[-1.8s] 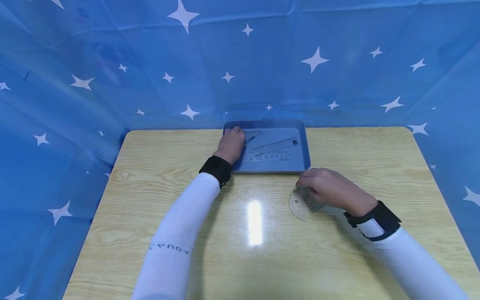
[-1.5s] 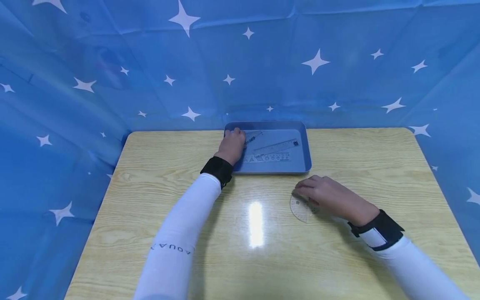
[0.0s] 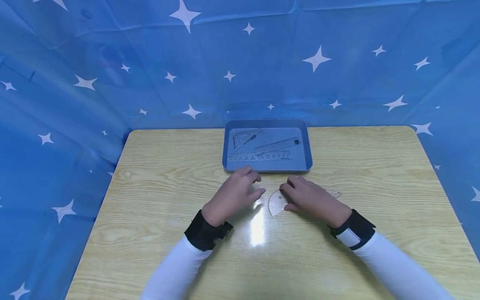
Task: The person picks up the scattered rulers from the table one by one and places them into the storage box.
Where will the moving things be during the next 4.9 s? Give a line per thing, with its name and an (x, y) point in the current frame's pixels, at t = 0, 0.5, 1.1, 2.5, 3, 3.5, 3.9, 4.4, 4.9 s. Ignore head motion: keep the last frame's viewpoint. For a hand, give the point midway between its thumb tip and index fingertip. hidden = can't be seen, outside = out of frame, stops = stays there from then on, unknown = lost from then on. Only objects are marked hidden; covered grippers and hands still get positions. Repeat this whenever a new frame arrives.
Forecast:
clear plastic protractor: (278, 203) (275, 201) (275, 199) (275, 200) (275, 200) (275, 200) (269, 194) (265, 181) (260, 166)
left hand: (261, 185) (267, 203) (265, 202) (266, 200) (269, 199) (266, 195) (260, 191) (258, 181) (255, 171)
right hand: (281, 198) (279, 197) (279, 197) (278, 198) (278, 199) (277, 198) (274, 194) (270, 182) (262, 171)

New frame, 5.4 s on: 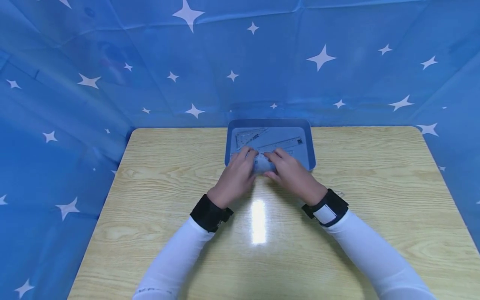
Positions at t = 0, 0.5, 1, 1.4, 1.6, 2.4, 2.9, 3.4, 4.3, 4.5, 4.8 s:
clear plastic protractor: (262, 163) (256, 148) (253, 139) (253, 139) (254, 138) (255, 137) (256, 136) (251, 138) stops
clear plastic triangle ruler: (330, 198) (330, 198) (330, 198) (330, 198) (330, 198) (321, 204) (321, 203) (316, 202) (284, 208) (280, 207) (276, 205)
left hand: (255, 162) (249, 148) (246, 140) (246, 140) (248, 140) (249, 139) (250, 137) (255, 140) (267, 195) (267, 201) (270, 201)
right hand: (263, 164) (267, 157) (287, 164) (314, 174) (319, 183) (321, 197) (319, 196) (313, 197) (286, 198) (281, 198) (277, 198)

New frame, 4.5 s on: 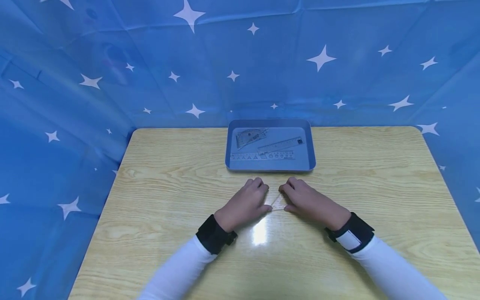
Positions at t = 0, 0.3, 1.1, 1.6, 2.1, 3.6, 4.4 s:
clear plastic triangle ruler: (280, 203) (276, 201) (276, 199) (276, 199) (274, 197) (263, 164) (260, 147)
left hand: (268, 200) (270, 201) (266, 201) (271, 197) (268, 194) (259, 164) (251, 145)
right hand: (281, 198) (277, 198) (277, 196) (278, 196) (277, 193) (267, 166) (267, 153)

